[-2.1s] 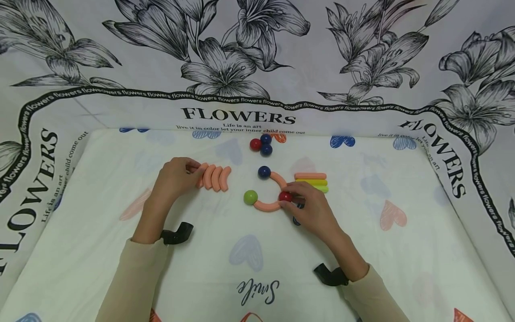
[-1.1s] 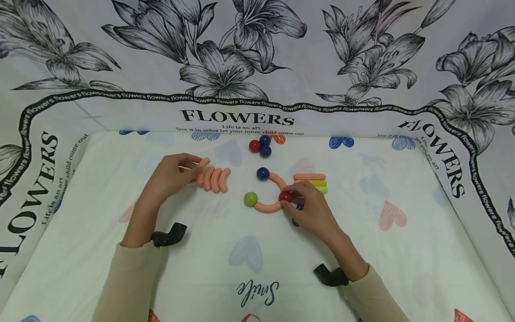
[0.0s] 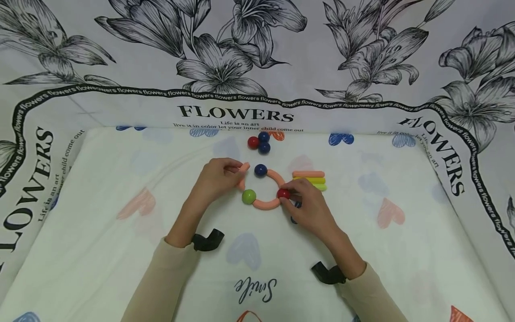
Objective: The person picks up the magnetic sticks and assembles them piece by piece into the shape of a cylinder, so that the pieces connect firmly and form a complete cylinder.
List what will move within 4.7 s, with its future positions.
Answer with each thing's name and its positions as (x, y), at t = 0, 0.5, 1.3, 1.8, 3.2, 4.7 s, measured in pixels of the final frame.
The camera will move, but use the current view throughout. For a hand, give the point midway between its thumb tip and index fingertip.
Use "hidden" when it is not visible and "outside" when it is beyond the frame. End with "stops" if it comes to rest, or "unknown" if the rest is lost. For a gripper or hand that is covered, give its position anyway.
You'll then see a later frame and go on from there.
left hand: (239, 171) (241, 172) (244, 177) (244, 178) (244, 178) (244, 197)
right hand: (275, 196) (274, 196) (273, 195) (273, 196) (272, 198) (292, 187)

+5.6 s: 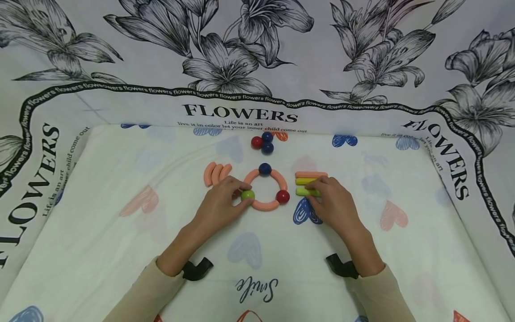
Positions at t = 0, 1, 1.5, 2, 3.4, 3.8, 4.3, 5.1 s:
straight lime green magnetic stick: (308, 191) (270, 178) (251, 182) (247, 184) stops
right hand: (302, 194) (266, 177) (245, 180) (241, 185) (241, 188) (245, 186) (278, 173) (300, 182)

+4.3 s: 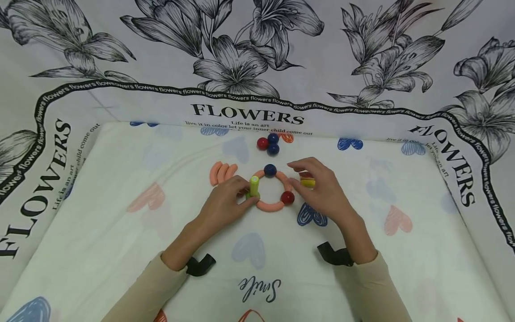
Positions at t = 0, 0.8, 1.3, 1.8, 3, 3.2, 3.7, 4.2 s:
straight yellow magnetic stick: (310, 182) (313, 184) (313, 187) (306, 179) (276, 154) stops
right hand: (284, 174) (305, 184) (303, 188) (295, 181) (271, 150) (269, 153) (268, 157) (267, 158)

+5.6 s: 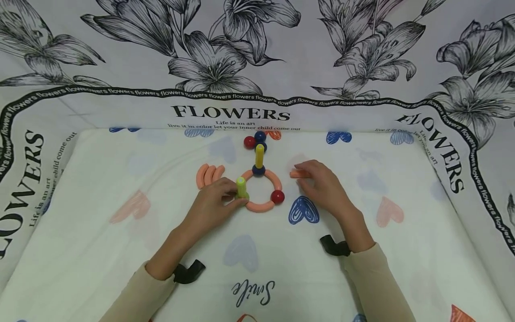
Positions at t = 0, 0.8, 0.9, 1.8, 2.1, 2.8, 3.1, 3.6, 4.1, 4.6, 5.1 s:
straight pink magnetic stick: (303, 174) (301, 179) (295, 176) (279, 187) stops
right hand: (292, 174) (294, 176) (291, 174) (275, 188) (273, 192) (271, 195) (272, 194) (272, 195) (273, 195) (284, 173) (264, 151)

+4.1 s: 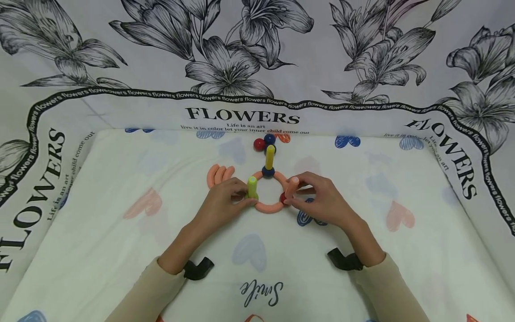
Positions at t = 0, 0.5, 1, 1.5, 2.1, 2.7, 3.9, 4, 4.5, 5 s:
dark blue magnetic ball: (272, 149) (272, 149) (272, 149) (270, 150) (275, 150) (280, 149) (257, 167) (255, 170) (252, 177) (253, 177)
right hand: (283, 195) (293, 174) (274, 153) (265, 151) (266, 155) (272, 151) (251, 172) (249, 175) (244, 183) (243, 182)

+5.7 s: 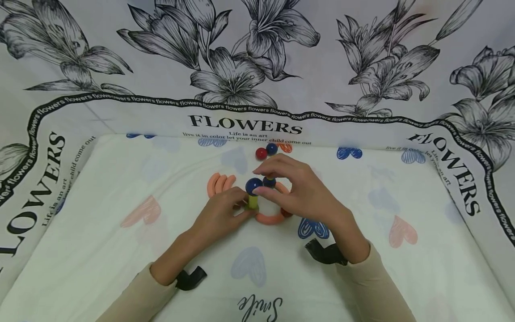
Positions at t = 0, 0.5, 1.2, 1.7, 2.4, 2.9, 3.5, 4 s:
red magnetic ball: (261, 154) (261, 154) (261, 154) (261, 154) (264, 159) (264, 159) (278, 152) (289, 146)
right hand: (251, 186) (281, 156) (266, 147) (256, 153) (259, 161) (258, 161) (271, 154) (280, 148)

